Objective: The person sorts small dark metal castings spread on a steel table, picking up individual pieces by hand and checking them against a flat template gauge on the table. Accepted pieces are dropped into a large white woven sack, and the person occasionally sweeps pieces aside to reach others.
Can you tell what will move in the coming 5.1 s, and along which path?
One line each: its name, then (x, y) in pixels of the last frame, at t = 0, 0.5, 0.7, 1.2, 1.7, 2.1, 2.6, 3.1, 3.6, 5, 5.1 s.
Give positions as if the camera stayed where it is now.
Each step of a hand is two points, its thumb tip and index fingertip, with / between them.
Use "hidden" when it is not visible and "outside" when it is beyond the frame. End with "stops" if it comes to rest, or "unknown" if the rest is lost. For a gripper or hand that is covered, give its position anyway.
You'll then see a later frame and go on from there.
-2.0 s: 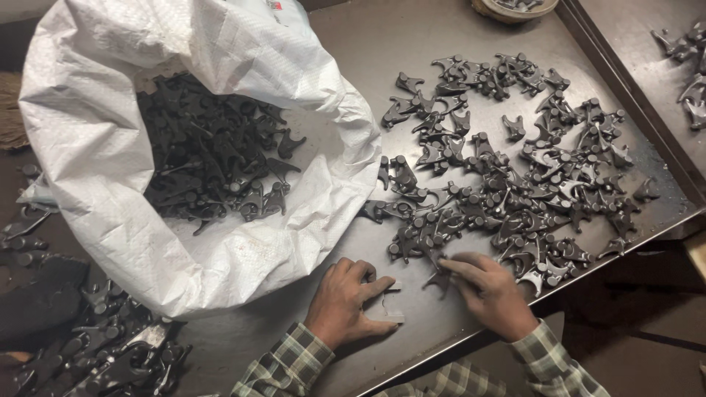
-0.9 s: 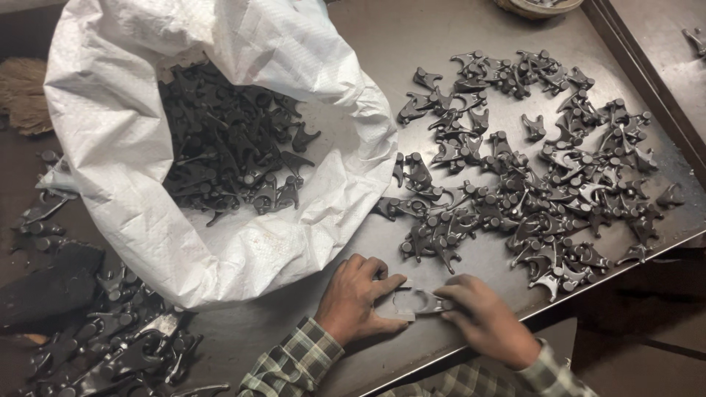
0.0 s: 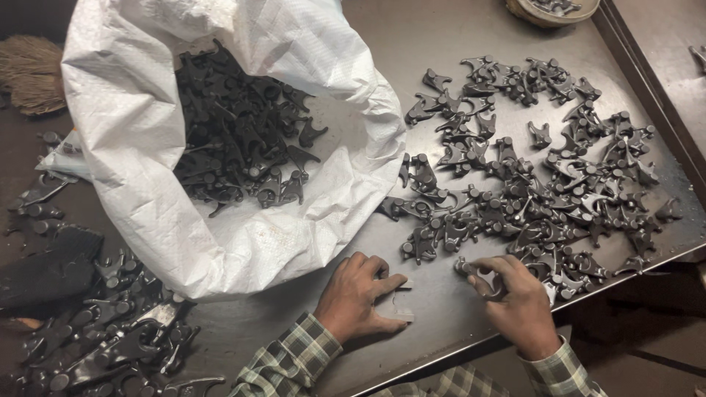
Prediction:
dark forked metal casting: (495, 287) (487, 302) (466, 303) (457, 323) (453, 315) hidden hidden hidden hidden hidden hidden
dark forked metal casting: (466, 268) (447, 290) (444, 289) (431, 302) (428, 303) hidden hidden hidden hidden hidden hidden
dark forked metal casting: hidden hidden hidden hidden hidden hidden (430, 244) (458, 282) (426, 299) hidden hidden
dark forked metal casting: (417, 247) (417, 247) (417, 247) (417, 247) (417, 247) (417, 247) (417, 247) (417, 247) (417, 247) (413, 259) (434, 269)
right hand: (472, 278)/(478, 263) (460, 295)/(472, 280) (442, 298)/(455, 285) (435, 316)/(438, 291) (439, 316)/(435, 295) (435, 249)/(430, 218) (443, 247)/(416, 234) (463, 291)/(452, 262) (438, 310)/(437, 286) (411, 271)/(409, 246) (431, 281)/(430, 257)

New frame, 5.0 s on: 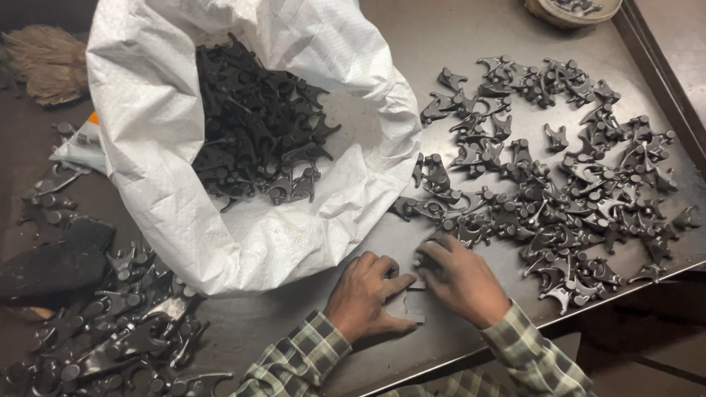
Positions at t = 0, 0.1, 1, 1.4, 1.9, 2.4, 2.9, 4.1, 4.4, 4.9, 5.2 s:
dark forked metal casting: (425, 260) (446, 271) (429, 298) hidden hidden hidden hidden hidden hidden hidden hidden
dark forked metal casting: hidden hidden hidden (485, 258) (465, 291) (431, 301) (466, 313) hidden hidden hidden hidden
dark forked metal casting: hidden hidden hidden hidden hidden hidden hidden (466, 280) (469, 310) (431, 305) (428, 302)
right hand: (422, 272)/(420, 247) (441, 282)/(441, 259) (436, 314)/(435, 290) (470, 264)/(478, 251) (468, 305)/(472, 284) (465, 320)/(439, 301) (473, 320)/(462, 305) (465, 301)/(468, 265) (476, 322)/(484, 296) (440, 317)/(441, 294) (438, 315)/(440, 293)

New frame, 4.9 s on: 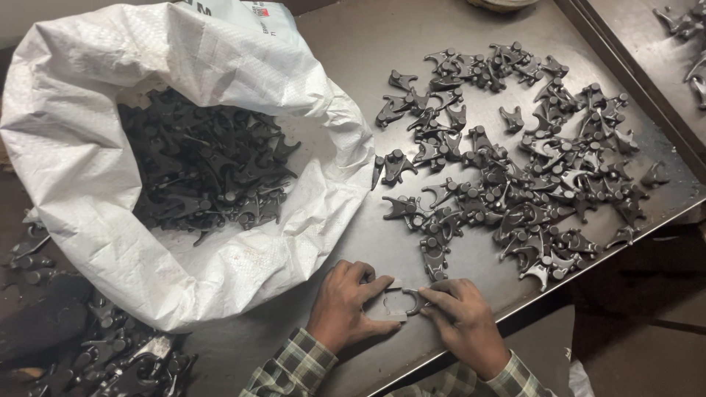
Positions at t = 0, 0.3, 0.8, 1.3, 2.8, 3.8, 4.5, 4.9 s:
dark forked metal casting: (434, 243) (434, 243) (434, 243) (434, 243) (426, 256) (405, 297) (461, 325) (467, 342)
right hand: (427, 312)/(423, 288) (424, 310)/(422, 288) (412, 312)/(412, 293) (435, 280)/(444, 263) (441, 264)/(427, 240) (419, 309)/(412, 284) (473, 326)/(453, 330) (474, 335)/(456, 346)

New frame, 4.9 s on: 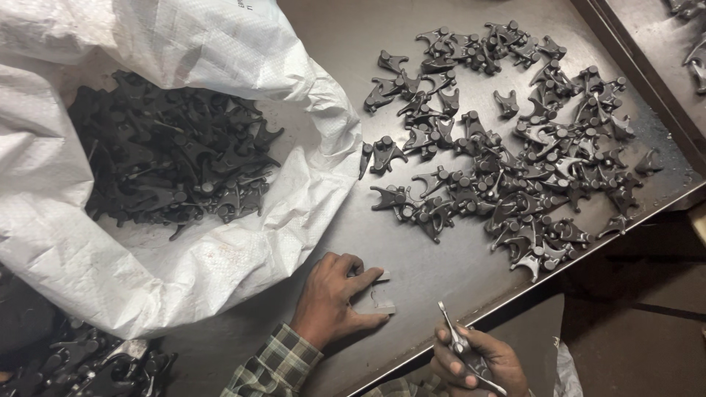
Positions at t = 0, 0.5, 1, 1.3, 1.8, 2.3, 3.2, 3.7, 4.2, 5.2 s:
flat metal template gauge: (378, 293) (378, 293) (378, 293) (378, 293) (378, 293) (378, 293) (378, 293) (378, 293) (369, 320) (370, 307)
dark forked metal casting: (456, 336) (460, 366) (441, 373) (455, 365) (451, 355) (631, 307) hidden hidden hidden hidden
handful of dark metal castings: (392, 83) (392, 83) (392, 83) (392, 83) (392, 83) (392, 83) (391, 80) (374, 185) (401, 242) (401, 242)
dark forked metal casting: hidden hidden hidden hidden hidden hidden hidden hidden (413, 301) (425, 309)
left hand: (382, 321)/(377, 274) (381, 319)/(378, 273) (383, 320)/(379, 273) (381, 321)/(378, 274) (381, 321)/(376, 275) (374, 331)/(373, 284) (347, 278)/(292, 209) (344, 281)/(298, 207) (373, 346)/(363, 275) (373, 339)/(365, 291)
right hand: (463, 326)/(445, 338) (472, 363)/(447, 341) (433, 373)/(442, 351) (456, 361)/(443, 342) (462, 356)/(433, 344) (685, 283)/(656, 232) (342, 79)/(369, 51) (330, 224)/(332, 192) (427, 285)/(429, 259) (432, 315)/(426, 296)

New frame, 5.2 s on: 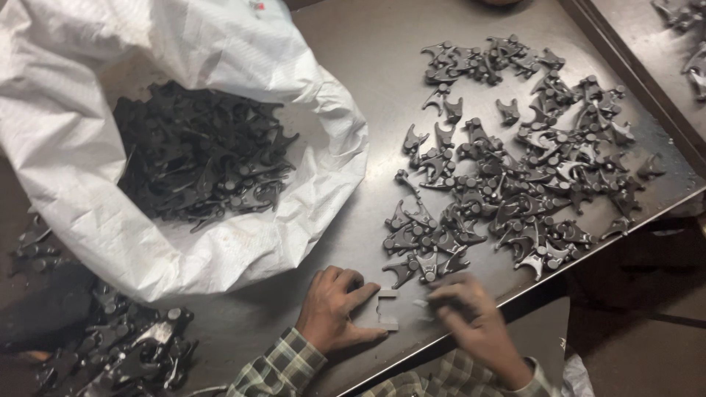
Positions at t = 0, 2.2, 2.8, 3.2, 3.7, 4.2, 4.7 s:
dark forked metal casting: hidden (418, 308) (435, 299) (403, 299) hidden hidden hidden
dark forked metal casting: hidden (454, 263) (454, 263) (454, 263) (454, 263) (455, 283) (436, 300)
right hand: (439, 313)/(433, 294) (512, 306)/(573, 235) (441, 309)/(441, 287) (416, 310)/(414, 289) (458, 295)/(451, 279) (451, 294)/(465, 279) (448, 311)/(448, 290)

